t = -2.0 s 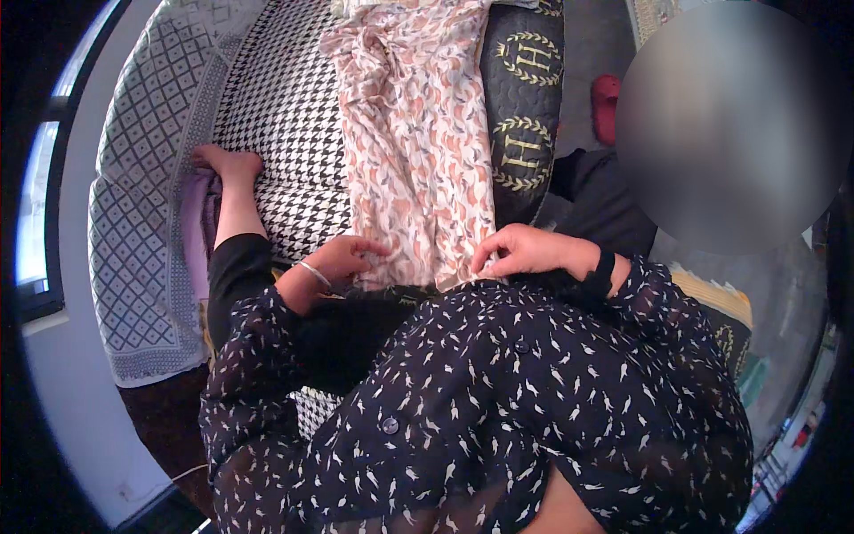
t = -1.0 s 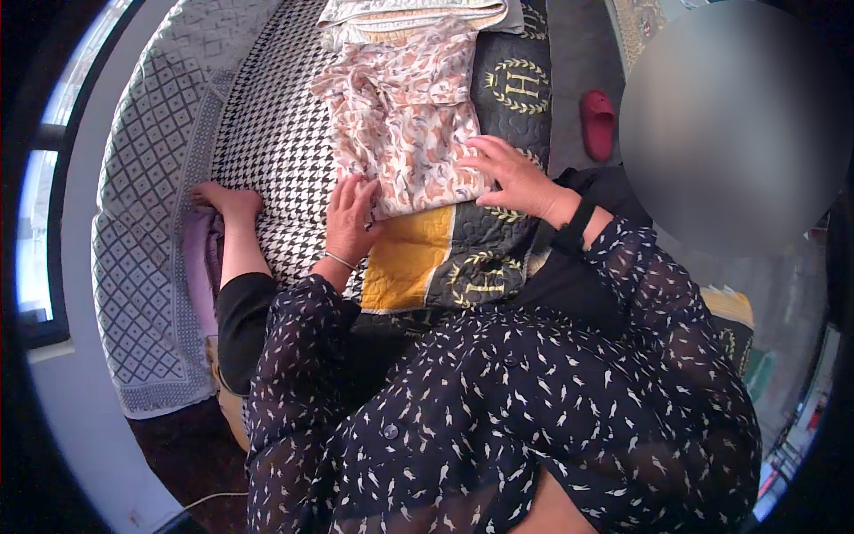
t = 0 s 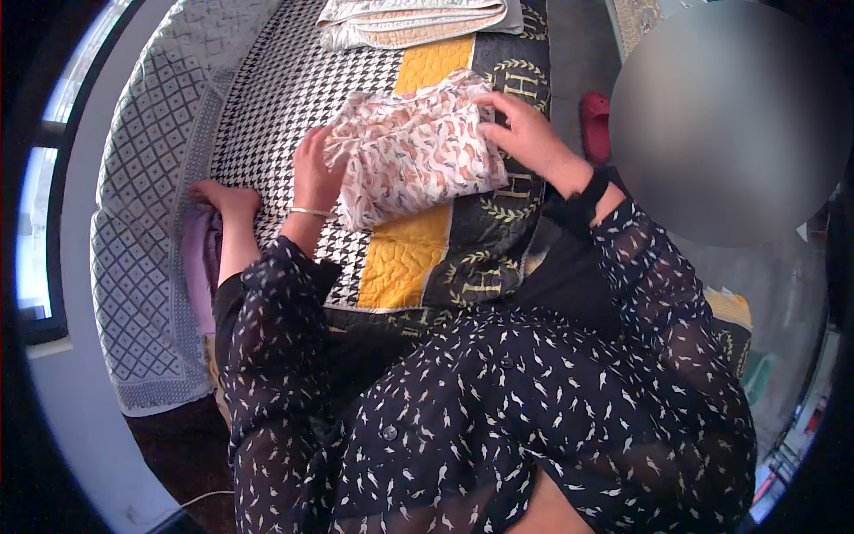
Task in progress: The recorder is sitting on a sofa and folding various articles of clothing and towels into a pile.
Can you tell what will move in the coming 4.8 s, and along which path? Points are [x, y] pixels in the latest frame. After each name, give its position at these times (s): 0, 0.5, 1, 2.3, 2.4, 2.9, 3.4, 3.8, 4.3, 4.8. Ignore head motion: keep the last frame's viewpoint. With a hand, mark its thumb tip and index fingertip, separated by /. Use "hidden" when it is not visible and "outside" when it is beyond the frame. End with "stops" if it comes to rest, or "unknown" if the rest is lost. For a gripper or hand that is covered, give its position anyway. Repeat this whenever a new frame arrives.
pink and white floral garment: [416, 151] [412, 152] [423, 166] [423, 158] [426, 159] [435, 156] [427, 93] [438, 131] stops
left hand: [350, 158]/[338, 130] [374, 233]/[391, 193] [367, 161]/[358, 151] [381, 240]/[404, 201] [380, 230]/[396, 206] [373, 138]/[337, 126] [357, 125]/[357, 108] [320, 240]/[327, 209] [221, 292]/[234, 272] [208, 307]/[226, 288]
right hand: [483, 131]/[475, 109] [497, 191]/[471, 177] [485, 153]/[478, 140] [503, 200]/[472, 186] [511, 193]/[482, 184] [496, 118]/[509, 93] [507, 103]/[498, 86] [579, 155]/[575, 140] [589, 153]/[586, 152] [582, 150]/[582, 148]

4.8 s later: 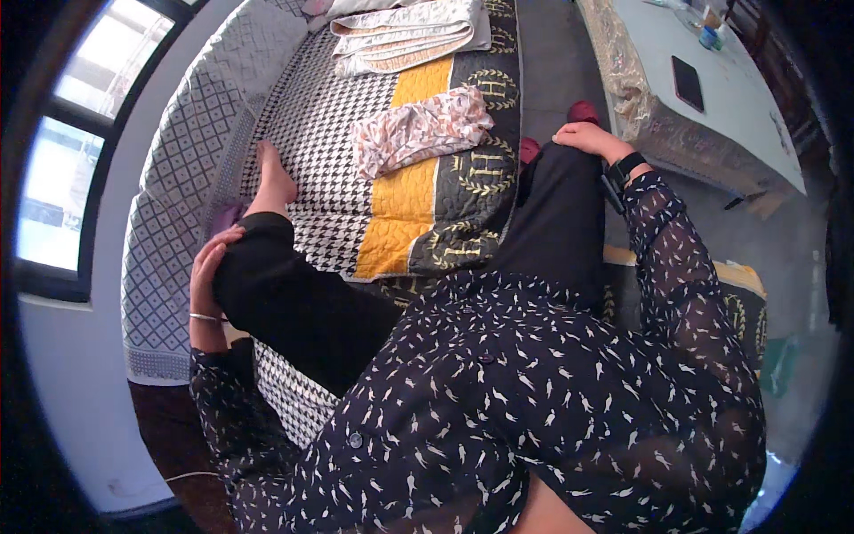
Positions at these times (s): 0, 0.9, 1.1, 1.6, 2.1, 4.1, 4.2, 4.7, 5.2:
pink and white floral garment: [422, 131] [423, 131] [422, 133] [423, 131] [422, 133] [418, 144] [418, 143] [429, 146] [418, 132]
left hand: [221, 247]/[238, 237] [249, 223]/[263, 219] [247, 219]/[263, 218] [234, 192]/[247, 184] [270, 190]/[277, 184] [363, 159]/[361, 171] [362, 160]/[365, 171] [379, 165]/[386, 165] [419, 130]/[416, 119]
right hand: [556, 139]/[560, 141] [476, 103]/[482, 104] [471, 118]/[470, 117] [468, 119]/[473, 120] [470, 124]/[474, 122] [466, 133]/[474, 140] [465, 132]/[472, 139] [475, 125]/[479, 114] [441, 151]/[422, 129]

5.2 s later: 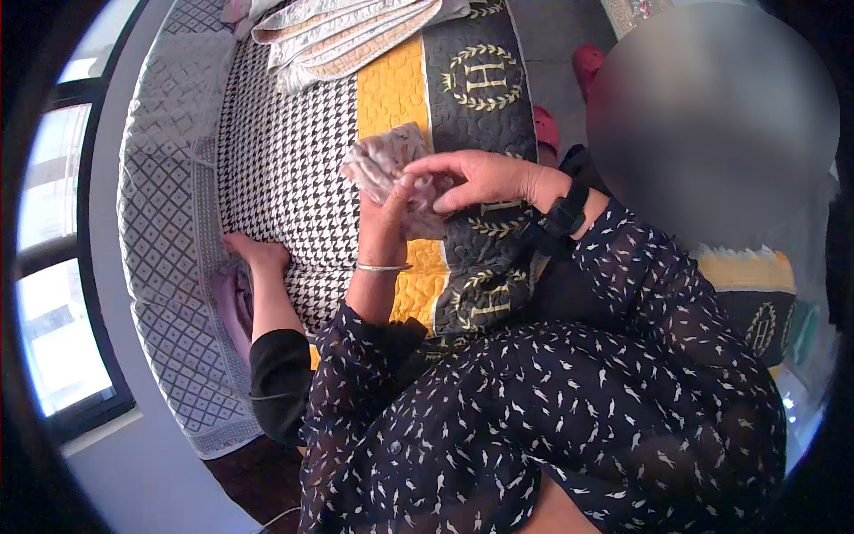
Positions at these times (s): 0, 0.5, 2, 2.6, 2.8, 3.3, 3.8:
pink and white floral garment: [403, 174] [424, 167] [436, 163] [270, 203] [159, 313] [246, 294] [252, 292]
left hand: [404, 179]/[395, 153] [364, 184]/[365, 165] [407, 197]/[405, 192] [316, 192]/[308, 176] [236, 222]/[228, 214] [242, 197]/[235, 195] [245, 194]/[238, 193]
right hand: [439, 204]/[407, 170] [459, 103]/[442, 114] [477, 139]/[470, 112] [477, 120]/[457, 111] [480, 116]/[466, 109] [485, 122]/[476, 117] [486, 117]/[478, 114]

